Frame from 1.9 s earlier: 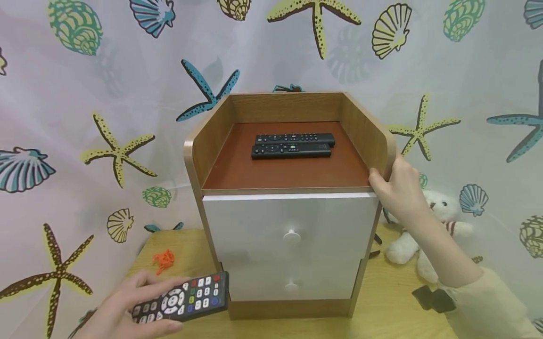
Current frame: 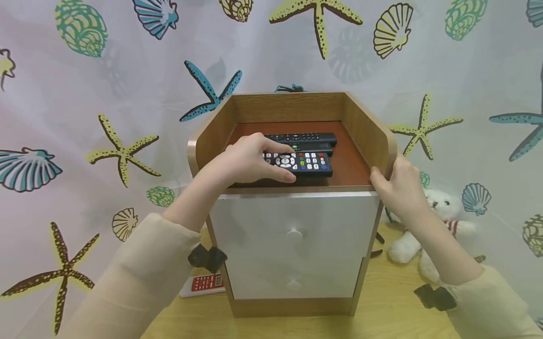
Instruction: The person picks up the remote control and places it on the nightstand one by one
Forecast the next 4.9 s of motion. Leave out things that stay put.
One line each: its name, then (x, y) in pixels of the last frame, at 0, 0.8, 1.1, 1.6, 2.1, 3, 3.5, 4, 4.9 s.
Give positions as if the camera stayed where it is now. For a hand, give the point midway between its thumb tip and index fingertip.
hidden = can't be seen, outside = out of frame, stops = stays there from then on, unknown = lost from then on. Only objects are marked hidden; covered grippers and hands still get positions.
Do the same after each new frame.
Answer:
black remote with white and colored buttons: (283, 164) (281, 159) (280, 157) (277, 154) stops
left hand: (278, 165) (280, 160) (279, 158) (278, 155) (272, 143) (205, 148) (154, 207) (149, 238) (191, 260)

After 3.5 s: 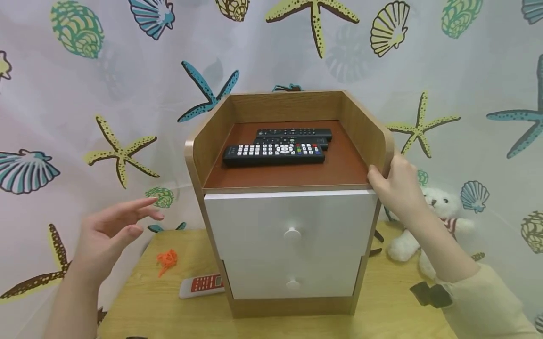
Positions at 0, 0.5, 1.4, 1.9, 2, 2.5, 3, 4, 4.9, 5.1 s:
red and white remote: (203, 285) (203, 285) (203, 285) (204, 283) (204, 283) (205, 283) (206, 286) (208, 291) (195, 280) (182, 277)
left hand: (152, 207) (148, 239) (191, 261) (203, 264) (205, 265) (211, 266) (209, 271) (212, 275) (197, 268) (185, 264)

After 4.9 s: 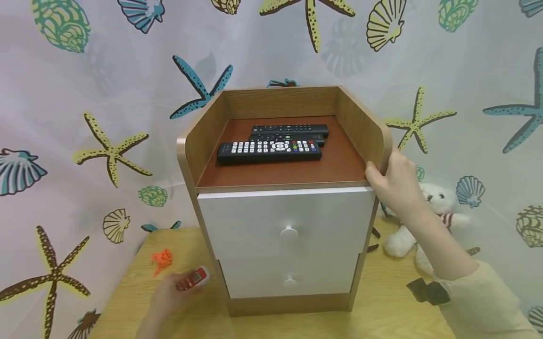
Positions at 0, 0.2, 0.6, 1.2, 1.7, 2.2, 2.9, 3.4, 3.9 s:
red and white remote: (189, 282) (176, 280) (149, 272) (130, 272) (144, 273) (180, 252) (251, 184) (267, 167) (269, 164)
left hand: (193, 268) (181, 264) (158, 256) (143, 252) (161, 252) (193, 234) (255, 183) (268, 165) (272, 163)

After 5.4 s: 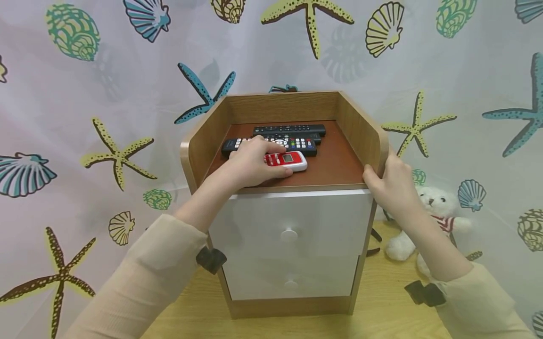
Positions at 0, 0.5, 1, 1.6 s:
left hand: (274, 162) (272, 159) (254, 149) (220, 153)

